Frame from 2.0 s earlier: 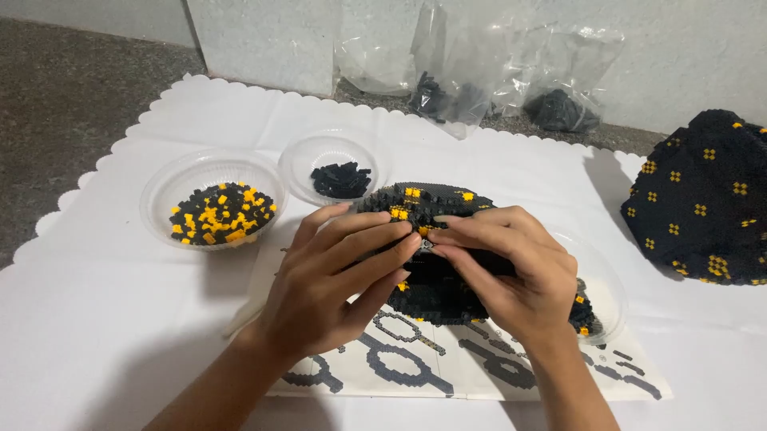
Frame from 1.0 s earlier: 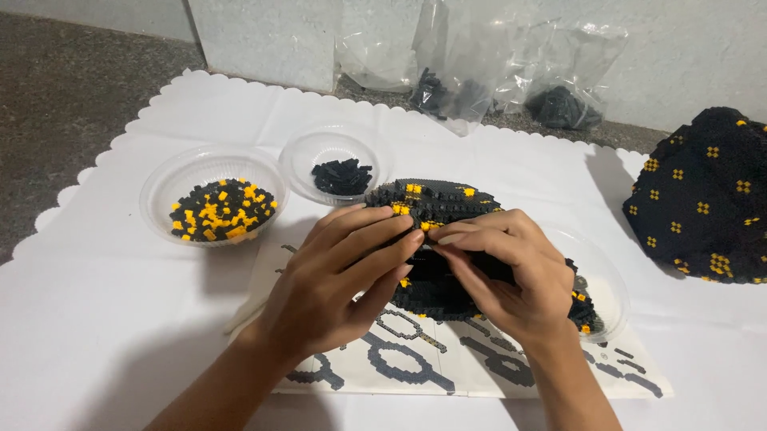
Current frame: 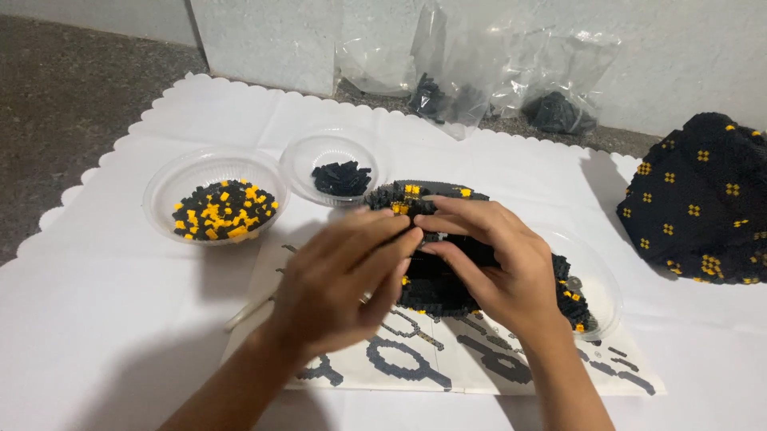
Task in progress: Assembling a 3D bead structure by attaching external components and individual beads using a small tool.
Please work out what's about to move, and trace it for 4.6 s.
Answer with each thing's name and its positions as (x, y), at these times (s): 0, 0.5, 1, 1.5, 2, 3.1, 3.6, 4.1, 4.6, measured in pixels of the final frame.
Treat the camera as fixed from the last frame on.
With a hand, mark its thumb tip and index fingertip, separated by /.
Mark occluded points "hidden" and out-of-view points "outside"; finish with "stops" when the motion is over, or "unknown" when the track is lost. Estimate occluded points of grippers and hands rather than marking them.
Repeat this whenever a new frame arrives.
black and yellow hollow bead structure with two arms: (429, 249) (438, 247) (439, 255) (442, 258) (437, 251) stops
small white plastic mallet: (252, 308) (292, 272) (399, 241) (426, 259) (424, 235) (405, 255) (414, 252) (401, 240) (422, 252)
left hand: (402, 261)/(420, 237) (268, 304)/(286, 269) (347, 280)/(380, 232) (360, 291)/(406, 246) (364, 259)/(399, 224) (378, 259)/(386, 250) (375, 271)/(395, 245) (373, 251)/(386, 247) (385, 263)/(402, 261)
right hand: (431, 243)/(437, 202) (448, 234)/(455, 185) (440, 236)/(463, 162) (443, 235)/(462, 156) (437, 234)/(444, 172) (435, 239)/(437, 184) (436, 238)/(437, 182) (429, 238)/(435, 180) (442, 234)/(452, 166)

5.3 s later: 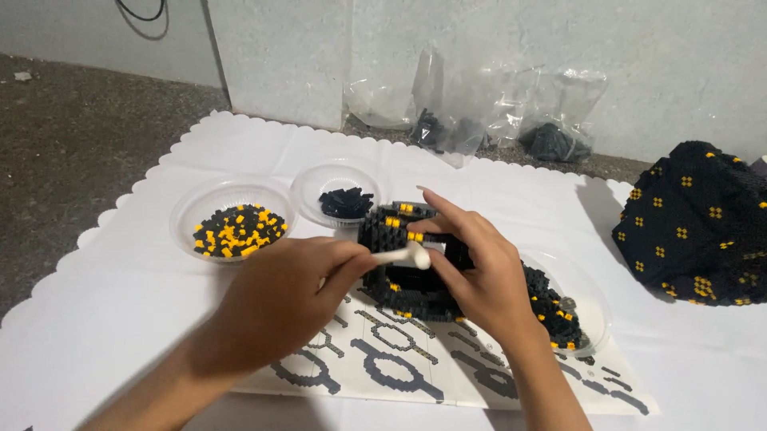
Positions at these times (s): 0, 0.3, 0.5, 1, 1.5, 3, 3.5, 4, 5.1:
left hand: (374, 261)/(361, 277) (373, 262)/(374, 267) (377, 260)/(370, 275) (376, 263)/(381, 274) (354, 264)/(354, 277) (416, 328)/(394, 206) (415, 297)/(390, 212) (407, 296)/(378, 212) (401, 292)/(378, 211)
right hand: (425, 247)/(426, 194) (425, 246)/(425, 194) (424, 247)/(425, 195) (428, 248)/(424, 198) (421, 247)/(423, 199) (439, 234)/(444, 200) (424, 243)/(426, 208) (500, 225)/(514, 190) (533, 286)/(527, 274)

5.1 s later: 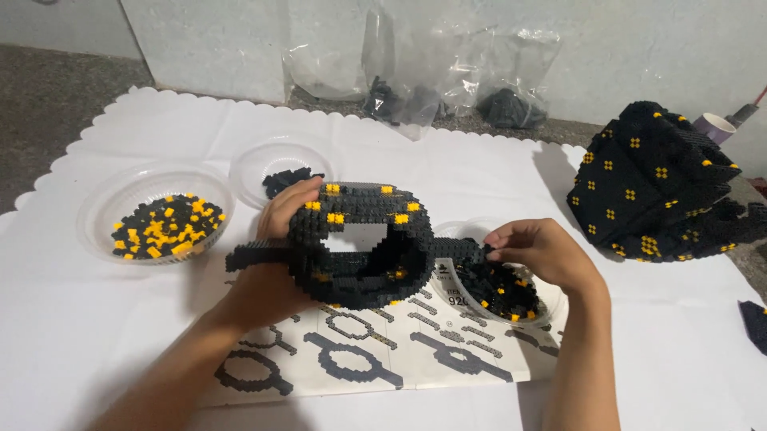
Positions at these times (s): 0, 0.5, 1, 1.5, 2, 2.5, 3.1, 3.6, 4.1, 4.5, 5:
black and yellow hollow bead structure with two arms: (361, 245) (358, 242) (319, 214) (346, 236) (355, 245) (355, 246) (346, 249) (346, 253) (351, 252) (345, 250) (343, 251)
tiny black bead: hidden hidden hidden hidden hidden hidden hidden (476, 161) (460, 165) (344, 237) (345, 239)
left hand: (351, 281)/(317, 195) (343, 279)/(316, 187) (317, 258)/(260, 153) (320, 267)/(290, 179) (326, 271)/(307, 191) (322, 270)/(308, 193) (324, 262)/(312, 197) (328, 265)/(304, 210) (341, 281)/(310, 204) (346, 278)/(313, 204) (330, 270)/(314, 203)
right hand: (490, 259)/(485, 246) (493, 257)/(487, 246) (492, 256)/(491, 253) (486, 260)/(504, 260) (501, 245)/(506, 247) (407, 215)/(400, 175) (368, 232)/(357, 209) (479, 173)/(480, 159) (462, 174)/(463, 162) (352, 244)/(345, 234) (359, 237)/(353, 232)

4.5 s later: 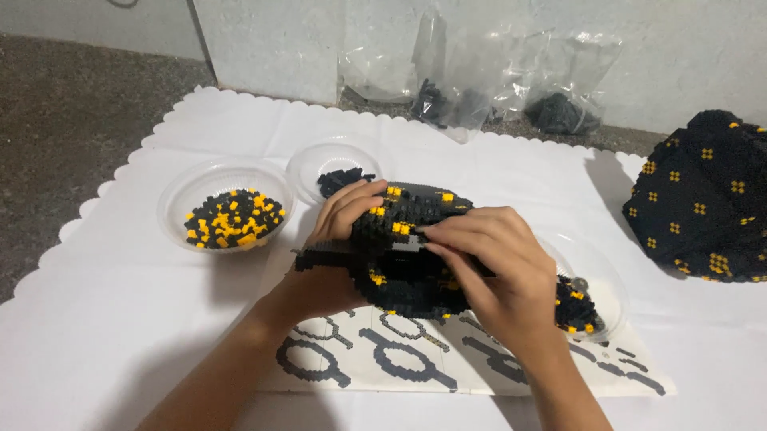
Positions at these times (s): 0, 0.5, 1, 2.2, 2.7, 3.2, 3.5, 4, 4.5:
left hand: (411, 277)/(385, 203) (393, 269)/(388, 202) (393, 265)/(391, 201) (393, 264)/(391, 201) (397, 267)/(391, 201) (401, 269)/(390, 200) (408, 273)/(390, 203) (405, 268)/(388, 201) (401, 267)/(390, 199)
right hand: (428, 245)/(424, 235) (435, 238)/(433, 232) (438, 240)/(430, 249) (438, 239)/(429, 249) (441, 245)/(432, 252) (441, 245)/(431, 250) stops

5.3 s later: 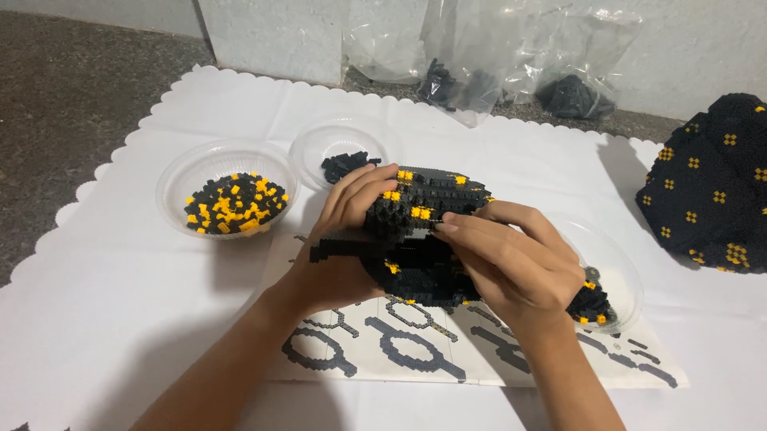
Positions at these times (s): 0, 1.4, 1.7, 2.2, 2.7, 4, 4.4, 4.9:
small white plastic mallet: hidden hidden hidden (299, 281) (316, 188) (420, 214) (386, 221) (275, 273)
left hand: (405, 257)/(400, 184) (408, 256)/(394, 183) (336, 266)/(344, 186) (300, 287)/(305, 278) (274, 241)/(307, 201) (361, 235)/(405, 203) (340, 248)/(376, 204) (257, 295)/(267, 277)
right hand: (452, 220)/(443, 231) (439, 224)/(453, 199) (436, 222)/(433, 207) (413, 211)/(417, 198) (411, 216)/(423, 198) (423, 206)/(423, 196) (421, 213)/(426, 193) (419, 209)/(426, 190)

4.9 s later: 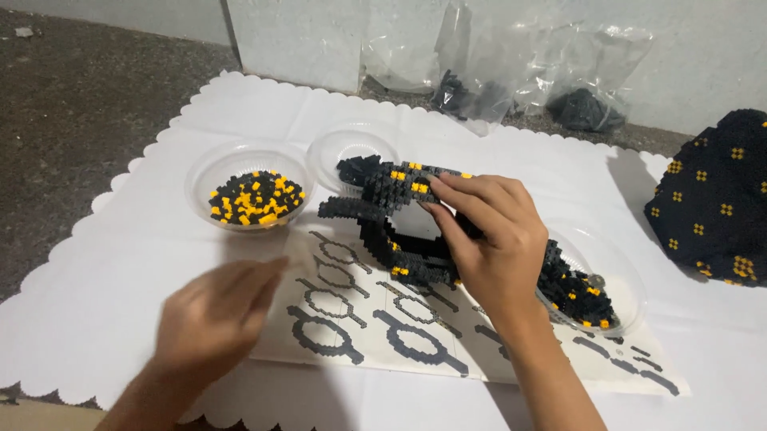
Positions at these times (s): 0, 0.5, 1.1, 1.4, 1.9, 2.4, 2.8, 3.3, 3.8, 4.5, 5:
tiny black bead: hidden hidden hidden hidden hidden (583, 206) (446, 188) (449, 204) stops
left hand: (274, 278)/(284, 262) (343, 278)/(327, 216) (371, 240)/(378, 220) (368, 242)/(376, 226) (362, 244)/(376, 223) (378, 239)/(379, 220) (376, 241)/(377, 218) (380, 242)/(383, 223) stops
right hand: (427, 202)/(434, 184) (443, 206)/(445, 186) (479, 219)/(486, 182) (613, 226)/(600, 219) (550, 260)/(547, 252) (589, 212)/(590, 206) (459, 200)/(450, 187) (459, 211)/(455, 206) (458, 215)/(453, 208) (460, 216)/(454, 208) (468, 215)/(452, 205)

